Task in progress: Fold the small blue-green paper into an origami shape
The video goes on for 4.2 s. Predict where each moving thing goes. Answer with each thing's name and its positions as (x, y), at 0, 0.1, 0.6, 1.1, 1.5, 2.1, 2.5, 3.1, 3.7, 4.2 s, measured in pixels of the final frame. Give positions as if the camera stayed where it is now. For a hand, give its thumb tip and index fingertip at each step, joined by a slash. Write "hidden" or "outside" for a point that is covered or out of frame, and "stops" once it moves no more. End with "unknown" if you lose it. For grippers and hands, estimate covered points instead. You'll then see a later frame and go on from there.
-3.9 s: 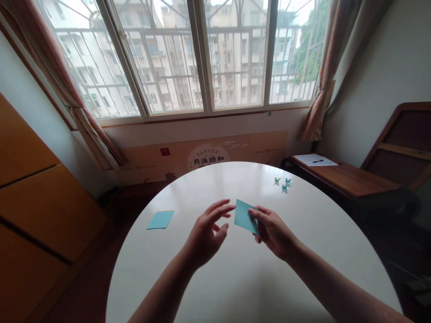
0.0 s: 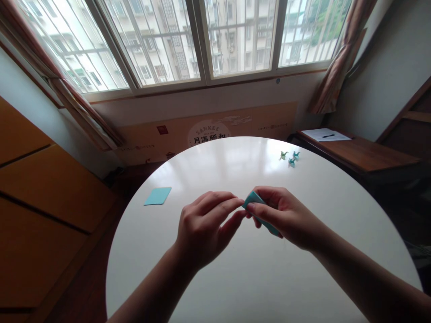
right hand: (245, 208)/(254, 219) (245, 207)/(254, 218) (247, 206)/(258, 218) (246, 207)/(257, 219) (247, 202)/(254, 215) (244, 207)/(246, 211) (247, 203)/(250, 206) (243, 208)/(244, 212) (245, 209)/(248, 213) (242, 207)/(248, 214)

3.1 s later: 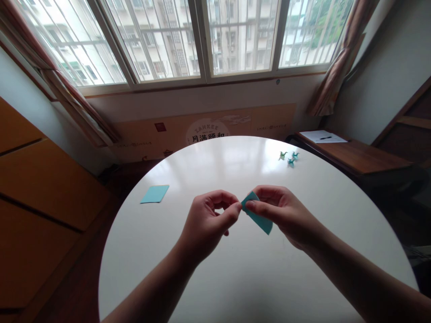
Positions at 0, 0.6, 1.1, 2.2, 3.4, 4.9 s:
small blue-green paper sheet: (257, 214) (262, 213) (262, 213) (259, 207) (225, 187) (258, 218)
left hand: (242, 205)/(242, 211) (244, 213)/(244, 204) (243, 211)/(246, 207) (245, 206)/(242, 209) (215, 181)/(212, 186) (239, 211)/(243, 204)
right hand: (245, 207)/(246, 211) (246, 208)/(249, 212) (244, 206)/(250, 213) (247, 200)/(247, 204) (256, 185)/(255, 189) (244, 204)/(248, 213)

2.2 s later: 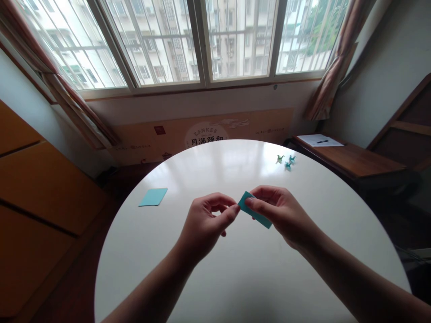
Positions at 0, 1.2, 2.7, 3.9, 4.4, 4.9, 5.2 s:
small blue-green paper sheet: (255, 210) (223, 191) (255, 221) (255, 215) (253, 212) (254, 214) (258, 219)
left hand: (242, 209)/(239, 212) (213, 185)/(210, 190) (236, 214)/(240, 207) (238, 215)/(242, 211) (241, 210)/(240, 215) (241, 210)/(240, 216) (243, 212)/(242, 218)
right hand: (243, 203)/(244, 207) (253, 188)/(252, 192) (241, 207)/(245, 216) (240, 210)/(243, 218) (241, 210)/(241, 214) (247, 203)/(250, 205) (249, 202)/(255, 209)

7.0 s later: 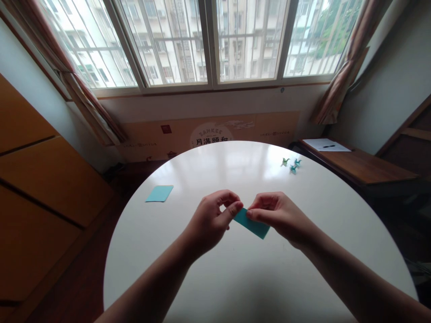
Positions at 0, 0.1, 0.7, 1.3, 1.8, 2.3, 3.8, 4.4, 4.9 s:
small blue-green paper sheet: (251, 223) (245, 215) (239, 199) (248, 213) (258, 215) (259, 227) (262, 215) stops
left hand: (243, 203)/(240, 211) (240, 200)/(237, 207) (232, 193)/(229, 199) (245, 200)/(244, 205) (250, 212)/(251, 215) (241, 212)/(245, 211) (243, 214)/(244, 213) (250, 211)/(247, 217) (248, 211)/(247, 215)
right hand: (245, 216)/(250, 220) (246, 213)/(252, 219) (253, 202)/(247, 183) (245, 210)/(247, 213) (249, 200)/(251, 209) (247, 212)/(249, 220) (247, 210)/(251, 219) (246, 209)/(252, 219) (251, 202)/(257, 211)

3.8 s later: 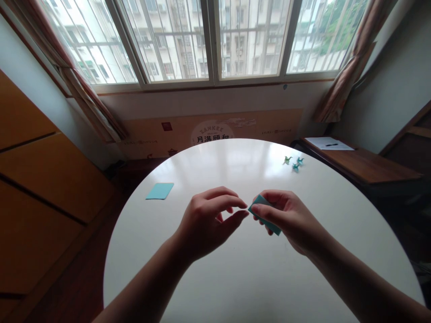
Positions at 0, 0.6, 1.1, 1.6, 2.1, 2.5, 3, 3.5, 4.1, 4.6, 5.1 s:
small blue-green paper sheet: (265, 214) (265, 213) (266, 214) (265, 215) (265, 214) (259, 209) (255, 222) (232, 193) (254, 207) (252, 211) (250, 194)
left hand: (245, 213)/(246, 211) (252, 210)/(249, 216) (250, 210)/(249, 213) (251, 213)/(249, 215) (252, 213)/(250, 216) (246, 205)/(244, 209) (248, 207)/(247, 213) (223, 181)/(218, 187) (242, 194)/(244, 197) (250, 204)/(247, 210) (240, 194)/(238, 202)
right hand: (249, 209)/(253, 218) (248, 208)/(254, 218) (253, 201)/(259, 210) (257, 196)/(256, 202) (256, 196)/(257, 203) (253, 198)/(255, 202) (247, 213)/(250, 217) (264, 189)/(264, 192) (252, 203)/(256, 208) (250, 203)/(253, 210) (248, 198)/(249, 204)

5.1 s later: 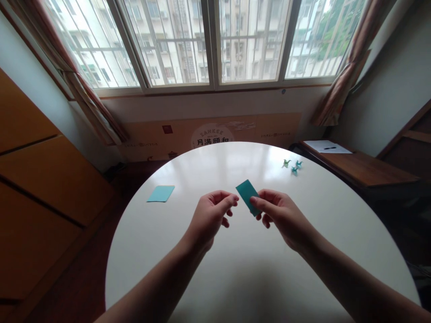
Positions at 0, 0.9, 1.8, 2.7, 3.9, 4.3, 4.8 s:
small blue-green paper sheet: (250, 197) (245, 195) (244, 219) (246, 228) (256, 231) (245, 213) (242, 204)
left hand: (240, 197)/(238, 205) (241, 194)/(240, 203) (248, 211)/(242, 213) (239, 226)/(239, 227) (248, 221)/(247, 225) (238, 205)/(236, 209) (237, 200)/(234, 205)
right hand: (249, 201)/(250, 207) (254, 193)/(256, 203) (246, 211)/(247, 215) (251, 220)/(250, 221) (250, 223)/(252, 225) (263, 212)/(265, 215) (246, 204)/(250, 203)

